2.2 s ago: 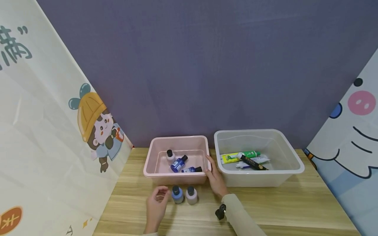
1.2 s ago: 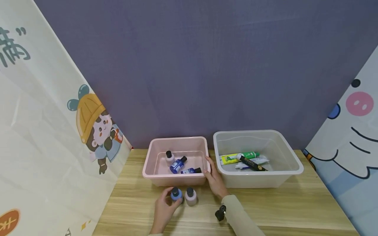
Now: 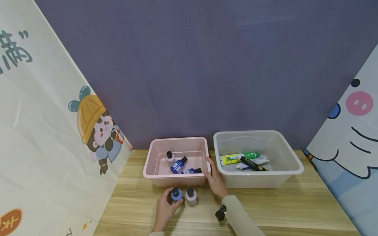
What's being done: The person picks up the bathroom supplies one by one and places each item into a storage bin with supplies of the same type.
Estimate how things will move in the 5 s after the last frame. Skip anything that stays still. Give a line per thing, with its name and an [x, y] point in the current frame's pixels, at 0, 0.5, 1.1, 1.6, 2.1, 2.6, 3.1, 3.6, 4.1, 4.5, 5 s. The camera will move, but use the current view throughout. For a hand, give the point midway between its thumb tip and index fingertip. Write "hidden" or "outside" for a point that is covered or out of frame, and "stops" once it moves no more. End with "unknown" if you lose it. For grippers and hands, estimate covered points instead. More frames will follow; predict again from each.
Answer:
light blue bottle with black cap: [177, 196] [175, 196] [170, 192] [168, 190] [165, 186] [163, 184] [160, 179] [156, 171] [155, 162] [155, 157] [155, 153]
left hand: [181, 197] [178, 196] [173, 192] [170, 190] [168, 185] [166, 183] [164, 178] [160, 170] [158, 161] [158, 156] [159, 153]

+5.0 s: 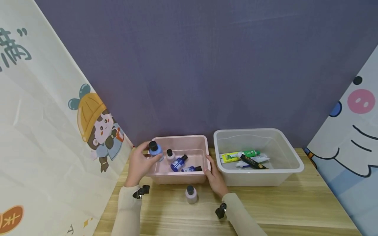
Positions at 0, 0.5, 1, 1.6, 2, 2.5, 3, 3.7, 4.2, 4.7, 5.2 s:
light blue bottle with black cap: [155, 151] [157, 148] [157, 149] [158, 148] [158, 148] [160, 149] [162, 150] [163, 152] [167, 167] stops
left hand: [159, 151] [160, 148] [160, 148] [160, 146] [161, 146] [162, 148] [164, 150] [164, 151] [162, 153] [164, 152] [167, 154]

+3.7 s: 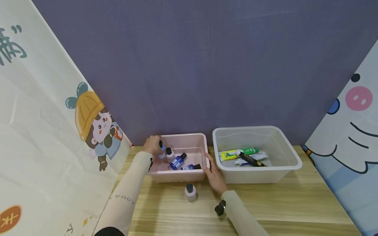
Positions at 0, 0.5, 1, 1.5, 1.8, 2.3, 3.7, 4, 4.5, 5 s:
light blue bottle with black cap: [162, 150] [166, 165] stops
left hand: [163, 149] [161, 151] [163, 150] [166, 152] [168, 156] [172, 170] [194, 192] stops

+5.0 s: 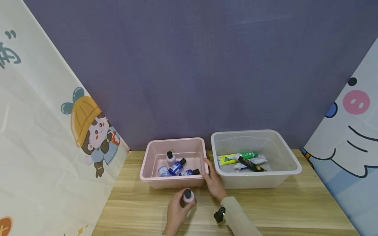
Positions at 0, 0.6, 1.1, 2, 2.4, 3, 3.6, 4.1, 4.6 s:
pale pink bottle with black cap: [188, 197] [187, 196] [185, 193] [178, 188] [175, 186] [172, 182] [170, 179] [166, 175] [162, 167]
left hand: [193, 198] [192, 198] [188, 194] [181, 187] [179, 185] [176, 182] [173, 179] [170, 175] [166, 166]

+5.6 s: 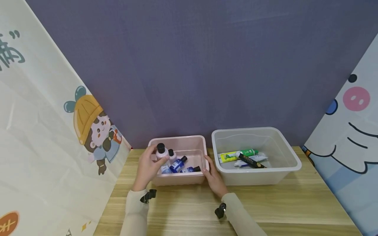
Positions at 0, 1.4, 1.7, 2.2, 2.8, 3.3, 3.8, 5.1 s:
pale pink bottle with black cap: [162, 154] [160, 146] [160, 145] [160, 145] [161, 146] [162, 147] [161, 149] [167, 159]
left hand: [166, 154] [163, 145] [163, 145] [163, 145] [164, 145] [164, 146] [164, 148] [165, 149]

